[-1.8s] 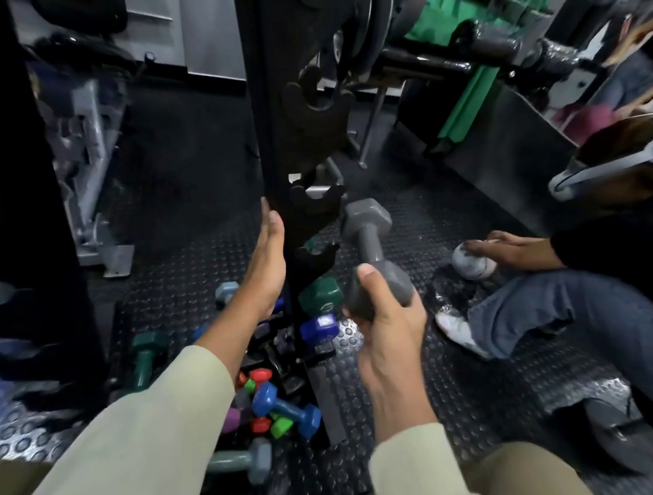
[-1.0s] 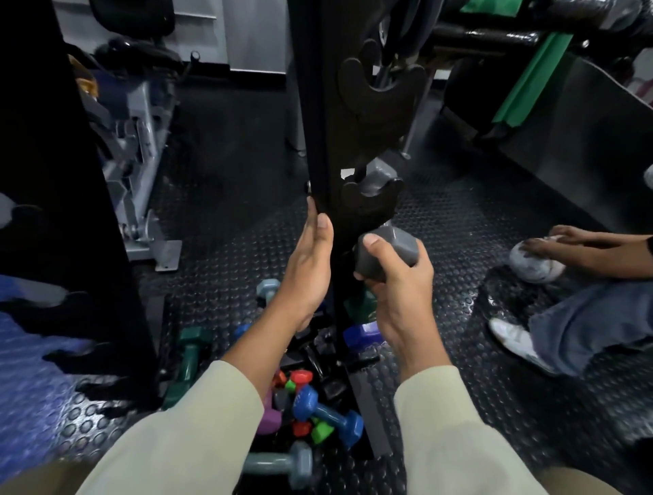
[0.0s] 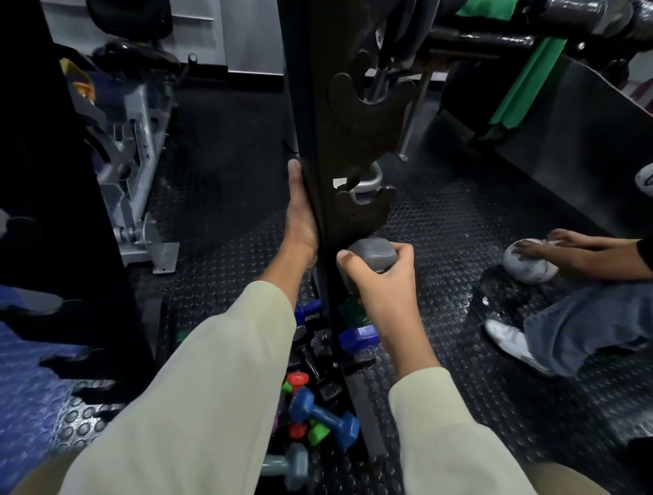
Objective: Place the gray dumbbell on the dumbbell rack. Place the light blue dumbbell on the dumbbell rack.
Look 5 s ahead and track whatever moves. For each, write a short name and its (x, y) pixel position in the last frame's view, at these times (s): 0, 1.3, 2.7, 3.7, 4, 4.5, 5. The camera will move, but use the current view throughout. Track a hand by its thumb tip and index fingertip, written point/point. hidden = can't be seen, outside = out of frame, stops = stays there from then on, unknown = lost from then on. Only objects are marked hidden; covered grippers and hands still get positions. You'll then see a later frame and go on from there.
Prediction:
left hand: (300, 159)/(336, 177) (302, 161)/(333, 181) (327, 227)/(313, 197) (271, 330)/(257, 302) (241, 394)/(230, 372) (239, 464)/(217, 432) (249, 485)/(237, 439)
right hand: (345, 252)/(376, 246) (374, 254)/(394, 265) (353, 247)/(386, 250) (331, 284)/(374, 292) (287, 360)/(337, 339) (277, 457)/(290, 452) (285, 465)/(304, 455)

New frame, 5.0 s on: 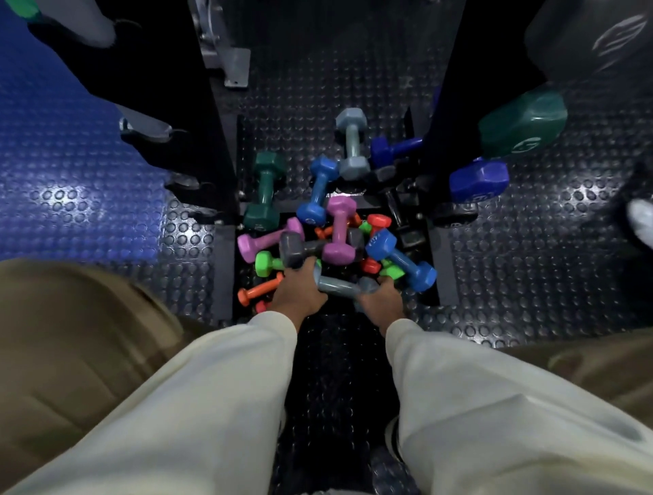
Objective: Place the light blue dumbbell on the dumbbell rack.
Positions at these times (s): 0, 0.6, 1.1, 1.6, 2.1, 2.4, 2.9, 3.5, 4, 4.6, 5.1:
light blue dumbbell: (338, 287) (340, 283) (340, 206) outside outside hidden hidden hidden outside outside outside
left hand: (325, 298)/(315, 260) (320, 289)/(311, 259) (302, 230)/(301, 184) outside outside outside outside outside outside unknown
right hand: (359, 291)/(375, 288) (358, 297)/(369, 280) (371, 224)/(384, 189) outside unknown

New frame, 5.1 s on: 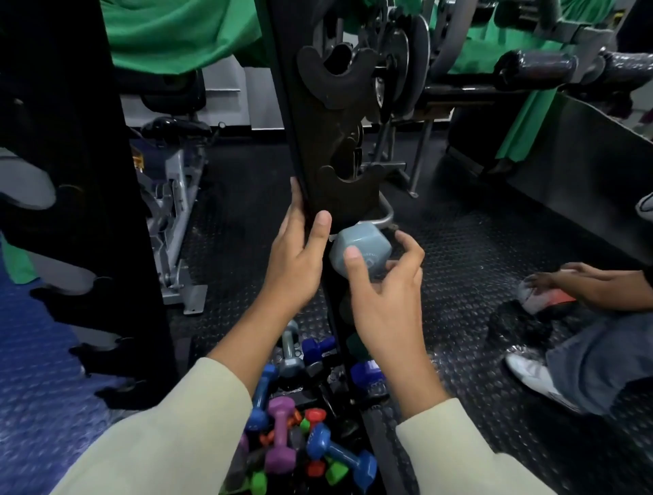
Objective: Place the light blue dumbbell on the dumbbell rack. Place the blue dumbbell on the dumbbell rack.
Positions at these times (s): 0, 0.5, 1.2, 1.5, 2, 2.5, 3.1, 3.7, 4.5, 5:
blue dumbbell: (341, 454) (341, 454) (341, 454) (341, 454) (341, 454) (341, 454) (346, 454) (341, 443) (256, 329) (295, 246)
left hand: (326, 212)/(298, 179) (325, 214)/(298, 178) (294, 288)/(280, 250) (274, 309)/(260, 273) (239, 382)/(222, 357) (287, 424)/(279, 404) (334, 461)/(331, 419) (326, 448)/(325, 421) (215, 337)/(217, 306) (243, 220)/(227, 190)
right hand: (351, 253)/(397, 231) (333, 247)/(376, 221) (342, 295)/(403, 245) (328, 312)/(341, 289) (269, 376)/(271, 373) (312, 433)/(316, 432) (357, 476)/(373, 464) (354, 458)/(367, 442) (291, 340)/(294, 323) (310, 309)/(326, 244)

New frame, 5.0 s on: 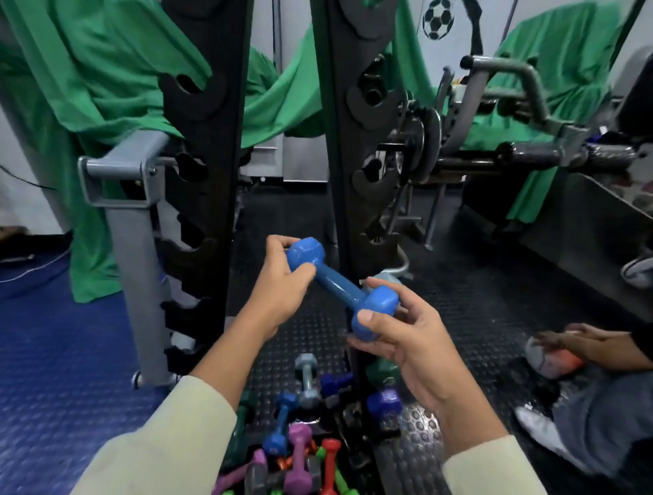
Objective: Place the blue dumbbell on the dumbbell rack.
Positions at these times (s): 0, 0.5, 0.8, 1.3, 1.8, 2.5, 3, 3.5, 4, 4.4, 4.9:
blue dumbbell: (341, 286) (427, 276) (446, 236) (395, 220) (381, 232) (381, 237) (383, 237) (381, 231) stops
left hand: (311, 267)/(301, 248) (359, 253)/(332, 219) (363, 262)/(332, 202) (356, 265)/(332, 204) (354, 267)/(336, 209) (337, 169)/(363, 189) (354, 212)/(331, 176) (351, 217)/(331, 178) (351, 217)/(332, 178) (348, 219)/(331, 176) (343, 249)/(339, 206)
right hand: (356, 322)/(364, 286) (447, 306)/(449, 286) (449, 254)/(466, 246) (373, 226)/(397, 215) (356, 236)/(383, 210) (361, 248)/(387, 212) (368, 248)/(407, 216) (368, 221)/(403, 209) (365, 228)/(401, 213) (363, 230)/(401, 216) (365, 246)/(372, 215)

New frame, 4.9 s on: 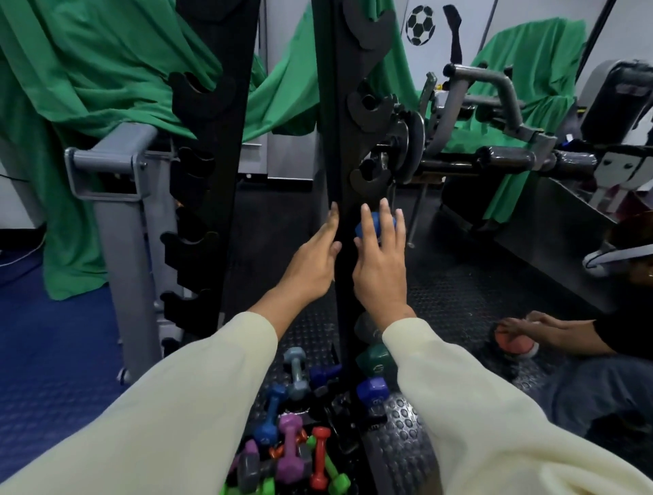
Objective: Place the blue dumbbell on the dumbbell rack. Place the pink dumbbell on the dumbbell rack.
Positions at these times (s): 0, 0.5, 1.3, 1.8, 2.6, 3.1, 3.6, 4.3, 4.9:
pink dumbbell: (290, 448) (290, 448) (290, 448) (289, 437) (294, 434) (288, 384) (302, 331) (380, 236) (433, 191)
left hand: (340, 241)/(337, 201) (334, 264)/(324, 232) (282, 405)/(267, 388) (298, 450)/(275, 452) (294, 451)/(278, 447) (282, 398)/(262, 384) (286, 341)/(266, 308) (356, 239)/(336, 190) (361, 192)/(322, 153)
right hand: (362, 239)/(368, 209) (365, 251)/(377, 219) (307, 404)/(308, 384) (293, 427)/(294, 411) (298, 418)/(305, 399) (300, 374)/(310, 368) (330, 342)/(337, 330) (409, 273)/(417, 227) (449, 224)/(463, 203)

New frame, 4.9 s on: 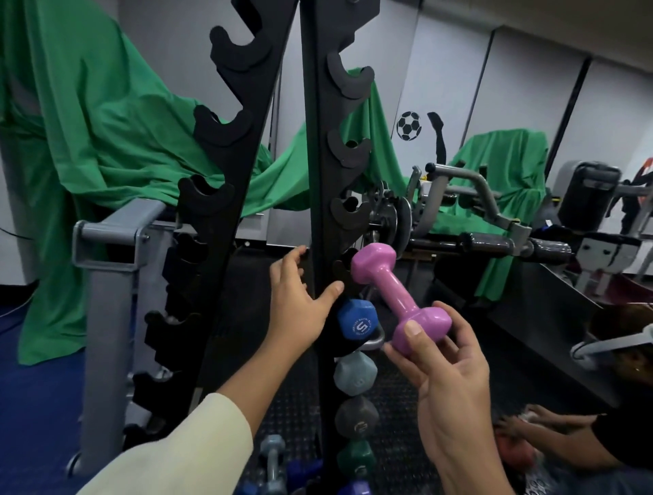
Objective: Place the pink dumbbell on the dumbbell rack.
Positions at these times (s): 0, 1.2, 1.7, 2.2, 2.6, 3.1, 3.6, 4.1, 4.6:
pink dumbbell: (397, 296) (365, 252) (361, 252) stops
left hand: (339, 284)/(306, 247) (343, 297)/(323, 261) (345, 298)/(320, 257) (309, 201)/(340, 219) (313, 204)/(341, 221) (310, 226)/(323, 233) (336, 299)/(316, 253) (336, 297)/(313, 254) (331, 302)/(312, 255)
right hand: (414, 327)/(429, 305) (345, 247)/(374, 239) (338, 247)/(364, 236) (346, 262)/(380, 231) (347, 262)/(376, 229) (346, 273)/(376, 230) (339, 260)/(364, 228) (340, 261)/(364, 229) (340, 269)/(363, 232)

